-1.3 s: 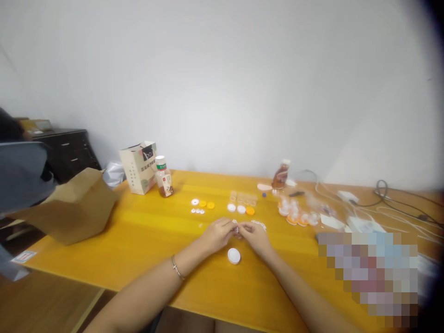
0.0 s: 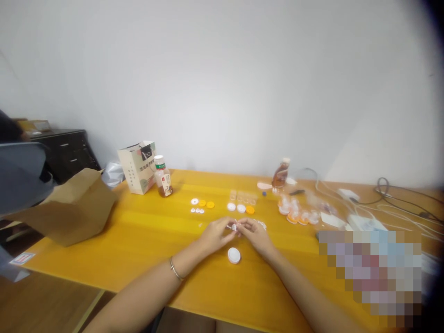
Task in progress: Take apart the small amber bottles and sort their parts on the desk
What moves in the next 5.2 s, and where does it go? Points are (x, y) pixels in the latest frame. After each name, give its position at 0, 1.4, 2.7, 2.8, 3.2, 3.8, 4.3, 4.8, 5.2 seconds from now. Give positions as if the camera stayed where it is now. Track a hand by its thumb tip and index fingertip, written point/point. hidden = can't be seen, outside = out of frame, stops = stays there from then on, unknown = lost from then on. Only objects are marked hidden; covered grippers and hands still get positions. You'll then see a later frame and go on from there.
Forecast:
left hand: (236, 232)/(238, 225) (235, 230)/(237, 227) (229, 224)/(234, 216) (229, 224)/(235, 216) (231, 227)/(237, 224) (228, 224)/(230, 228) (230, 227)/(233, 232) stops

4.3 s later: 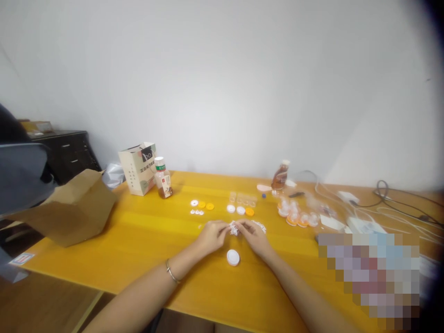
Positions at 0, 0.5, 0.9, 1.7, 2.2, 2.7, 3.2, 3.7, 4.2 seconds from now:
left hand: (229, 229)/(232, 233) (229, 228)/(233, 231) (230, 228)/(234, 231) (223, 218)/(225, 225) (225, 222)/(227, 229) (227, 225)/(228, 231) (230, 230)/(230, 235) (232, 231)/(230, 239) (236, 270)/(237, 248)
right hand: (237, 223)/(234, 228) (237, 225)/(233, 228) (237, 226)/(236, 232) (239, 224)/(240, 228) (238, 228)/(241, 228) (238, 228)/(242, 227) (234, 230)/(231, 228) (258, 216)/(256, 216) (268, 230)/(271, 230)

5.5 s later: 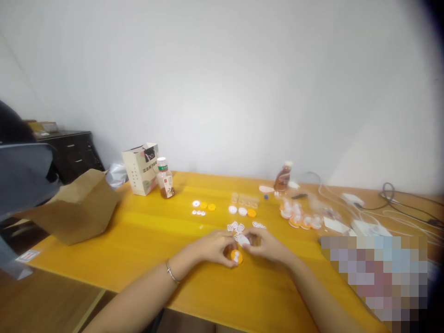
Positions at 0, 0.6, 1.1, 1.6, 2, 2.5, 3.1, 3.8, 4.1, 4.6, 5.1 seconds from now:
round white cap: (243, 240) (262, 216) stops
tiny white plastic piece: (237, 253) (237, 253) (237, 253) (237, 253) (237, 253) hidden hidden hidden (215, 235) (215, 237) hidden
left hand: (234, 265)/(234, 252) (235, 265)/(235, 253) (235, 266)/(235, 253) (236, 266)/(236, 253) (238, 267)/(237, 255) (238, 256)/(244, 258) (236, 255)/(239, 258) (236, 254)/(237, 253) (215, 230)/(215, 232) (212, 238)/(213, 238) (231, 252)/(235, 251)
right hand: (246, 243)/(242, 240) (262, 216)/(263, 217) (264, 216)/(267, 214) (267, 214)/(268, 219) (248, 236)/(250, 236) (237, 269)/(237, 254) (239, 263)/(237, 255) stops

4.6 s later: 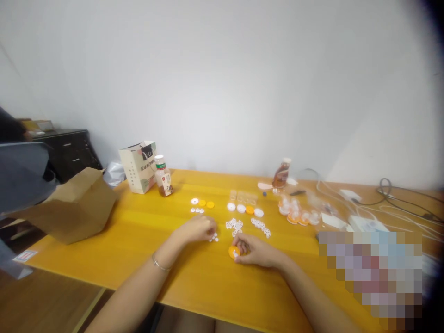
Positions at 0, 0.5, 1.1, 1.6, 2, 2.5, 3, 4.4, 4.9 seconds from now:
tiny white plastic piece: (235, 255) (235, 255) (234, 254) (226, 244) (221, 238) (215, 230) (215, 234) hidden hidden
left hand: (211, 235)/(212, 235) (230, 248)/(233, 248) (235, 252)/(239, 254) (234, 252)/(233, 253) (237, 255)/(236, 253) (213, 229)/(211, 231) (211, 233)/(209, 235) (232, 245)/(229, 246) (234, 246)/(230, 248)

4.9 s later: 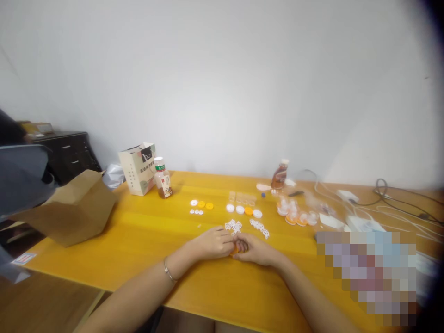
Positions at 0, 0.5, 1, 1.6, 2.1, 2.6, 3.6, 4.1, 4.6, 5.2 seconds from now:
round orange cap: (234, 249) (232, 249) (232, 249) (237, 242) (203, 215) (185, 201) stops
small white disc: hidden hidden hidden (232, 250) (232, 250) (232, 250) (233, 251) (208, 227) (191, 210) (189, 211)
small clear bottle with orange base: hidden hidden hidden hidden hidden (293, 219) hidden hidden (287, 211) (234, 253)
left hand: (233, 247)/(229, 249) (196, 220)/(196, 222) (196, 222)/(194, 226) (231, 245)/(234, 246) (203, 207)/(204, 208) (185, 201)/(185, 204) (235, 253)/(236, 251) (234, 252)/(235, 255) (188, 206)/(189, 208) (186, 209)/(189, 209)
right hand: (234, 256)/(235, 249) (236, 257)/(233, 248) (237, 257)/(233, 248) (236, 250)/(233, 242) (238, 233)/(234, 229) (263, 209)/(262, 211) unknown

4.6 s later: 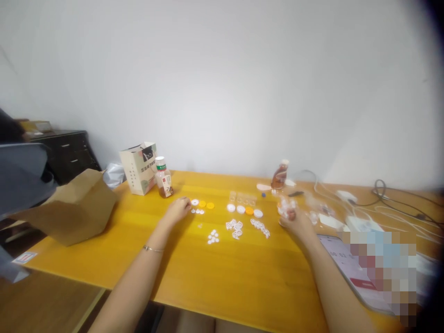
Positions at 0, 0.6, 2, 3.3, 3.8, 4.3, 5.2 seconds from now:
small clear bottle with orange base: (287, 211) (236, 252) (230, 250) stops
clear plastic cover: hidden (237, 242) (230, 245) (231, 245) (230, 244) (230, 246) (225, 193)
left hand: (189, 206)/(190, 208) (187, 209)/(190, 209) (230, 260)/(227, 248) (237, 263)/(240, 246) (235, 258)/(235, 246) (234, 261)/(240, 253) (225, 197)/(225, 191)
right hand: (283, 217)/(288, 213) (238, 253)/(235, 247) (233, 261)/(234, 251) stops

